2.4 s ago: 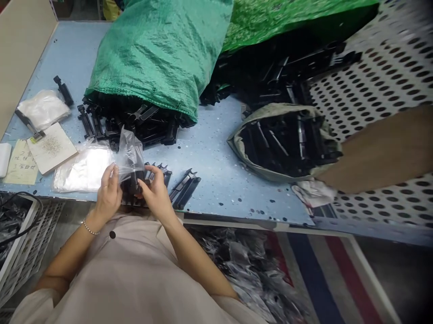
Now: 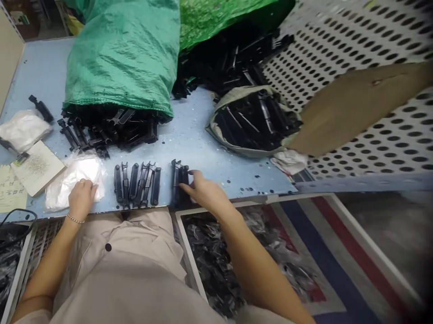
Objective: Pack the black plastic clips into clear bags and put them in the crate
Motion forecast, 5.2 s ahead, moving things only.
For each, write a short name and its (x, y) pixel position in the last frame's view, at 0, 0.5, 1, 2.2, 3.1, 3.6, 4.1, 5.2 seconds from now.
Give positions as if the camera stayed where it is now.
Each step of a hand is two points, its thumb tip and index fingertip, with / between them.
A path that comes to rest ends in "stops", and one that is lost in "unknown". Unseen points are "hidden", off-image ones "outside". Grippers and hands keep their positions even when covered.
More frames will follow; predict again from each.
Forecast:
pair of black plastic clips: (180, 184) (156, 170) (111, 165) hidden hidden hidden hidden hidden
pair of black plastic clips: (152, 184) (152, 184) (152, 184) (152, 184) (110, 174) (118, 173) (133, 174) (170, 208)
clear plastic bag: hidden hidden hidden hidden (84, 178) (89, 178) (106, 178) (166, 199)
left hand: (97, 184)/(93, 188) (88, 184)/(83, 186) (75, 191)/(82, 187) (90, 182)/(89, 185) (84, 187)/(78, 190) (84, 186)/(89, 186) (91, 181)/(98, 171) (171, 182)/(152, 180)
right hand: (181, 182)/(190, 173) (150, 186)/(147, 186) (111, 178)/(110, 179) (232, 225)/(241, 235) (108, 185)/(108, 186) (120, 183)/(120, 182) (130, 188)/(131, 190) (174, 208)/(171, 210)

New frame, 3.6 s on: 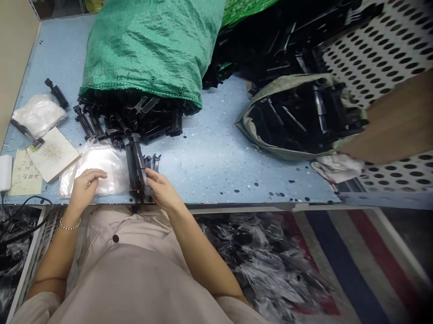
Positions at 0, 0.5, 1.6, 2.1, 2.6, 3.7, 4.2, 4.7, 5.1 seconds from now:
pair of black plastic clips: (137, 167) (155, 169) (189, 207) hidden hidden hidden hidden hidden hidden
clear plastic bag: (105, 169) (122, 170) (185, 198) hidden hidden hidden hidden hidden hidden
clear plastic bag: hidden hidden hidden (225, 217) hidden (157, 170) (147, 173) (135, 160) (135, 155)
pair of black plastic clips: (157, 179) (157, 179) (157, 179) (157, 179) (157, 179) (157, 179) (157, 179) (157, 179) (166, 177)
left hand: (99, 177)/(104, 177) (106, 172)/(114, 163) (193, 180)/(171, 176) (194, 220)/(210, 210) (190, 214)/(200, 207) (123, 165)/(130, 167) (151, 182)/(137, 184) (111, 161)/(118, 159) (120, 163)/(120, 148)
right hand: (139, 177)/(137, 175) (151, 183)/(150, 186) (195, 208)/(190, 209) (232, 246)/(236, 239) (202, 203)/(196, 207) (169, 161)/(170, 165) (154, 177)/(154, 180) (165, 167)/(154, 159) (184, 182)/(183, 180)

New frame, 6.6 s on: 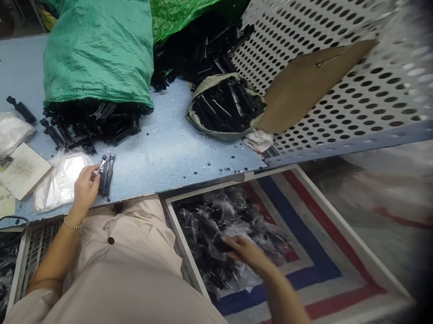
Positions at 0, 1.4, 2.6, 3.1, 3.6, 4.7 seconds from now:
pair of black plastic clips: (106, 175) (92, 166) (135, 191) (222, 236) hidden hidden
clear plastic bag: hidden (73, 176) (114, 173) (219, 232) hidden hidden
left hand: (97, 176)/(98, 167) (89, 180)/(89, 176) (119, 188)/(126, 170) (157, 222)/(173, 208) (93, 137)/(91, 127) (117, 175)/(121, 177)
right hand: (219, 239)/(235, 246) (105, 174)/(104, 177) (140, 198)/(140, 195) (227, 237)/(237, 243) (183, 226)/(186, 229) (121, 169)/(123, 167)

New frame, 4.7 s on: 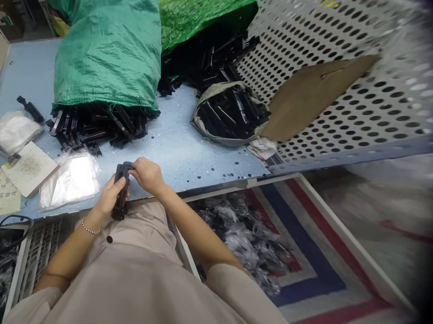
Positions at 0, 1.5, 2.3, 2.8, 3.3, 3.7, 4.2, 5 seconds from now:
pair of black plastic clips: (121, 191) (149, 196) (118, 185) (117, 189) hidden hidden hidden hidden
pair of black plastic clips: hidden hidden (141, 124) (137, 162) (122, 180) (95, 178) hidden hidden
pair of black plastic clips: hidden hidden hidden hidden (129, 141) (129, 141) (138, 169) (105, 176)
left hand: (124, 175)/(127, 177) (142, 194)/(155, 181) (116, 176)/(110, 169) (122, 161)/(127, 152) (125, 164)/(124, 168) (98, 168)/(92, 163) (119, 169)/(122, 158) (109, 164)/(114, 169)
right hand: (128, 169)/(129, 168) (131, 164)/(135, 177) (136, 134)/(141, 136) (150, 166)/(142, 178) (131, 161)/(130, 169) (122, 175)/(122, 174) (132, 171)/(124, 182) (113, 207)/(117, 203)

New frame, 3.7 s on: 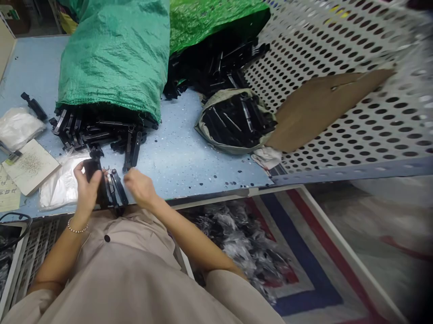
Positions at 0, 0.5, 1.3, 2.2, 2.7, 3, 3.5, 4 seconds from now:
pair of black plastic clips: (133, 148) (142, 175) (109, 181) hidden hidden hidden hidden hidden
pair of black plastic clips: hidden (127, 139) (127, 139) (133, 177) (123, 187) (110, 181) (101, 173) hidden
left hand: (99, 170)/(93, 165) (121, 172)/(125, 161) (111, 167)/(115, 172) (133, 174)/(135, 156) (127, 176)/(125, 161) (113, 166)/(112, 156) (100, 167)/(94, 161) (114, 168)/(105, 152)
right hand: (124, 178)/(123, 177) (134, 174)/(125, 185) (113, 210)/(117, 206) (145, 177)/(130, 174) (130, 173)/(132, 170) (117, 197)/(122, 195) (124, 140)/(119, 132) (121, 145)/(120, 139)

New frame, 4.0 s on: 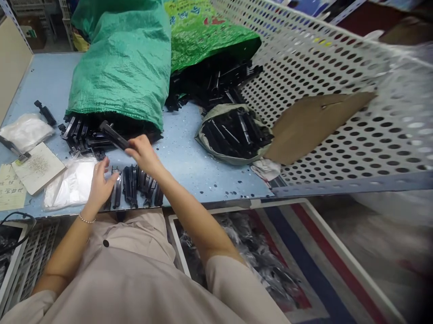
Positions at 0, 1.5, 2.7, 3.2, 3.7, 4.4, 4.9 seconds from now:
pair of black plastic clips: hidden (122, 183) (101, 197) (192, 218) hidden hidden hidden
clear plastic bag: hidden (79, 181) (78, 175) (189, 220) hidden hidden hidden
pair of black plastic clips: hidden hidden (131, 185) (131, 185) (131, 185) (123, 185) (94, 174)
left hand: (118, 172)/(110, 156) (116, 178)/(117, 166) (82, 186)/(85, 168) (138, 224)/(152, 217) (90, 184)/(90, 186) (86, 183)/(80, 182) (78, 186)/(77, 185)
right hand: (126, 150)/(125, 145) (128, 201)/(130, 181) (113, 201)/(106, 208) (212, 236)/(196, 220) (220, 235)/(226, 246) (129, 192)/(133, 187) (94, 182)/(95, 183)

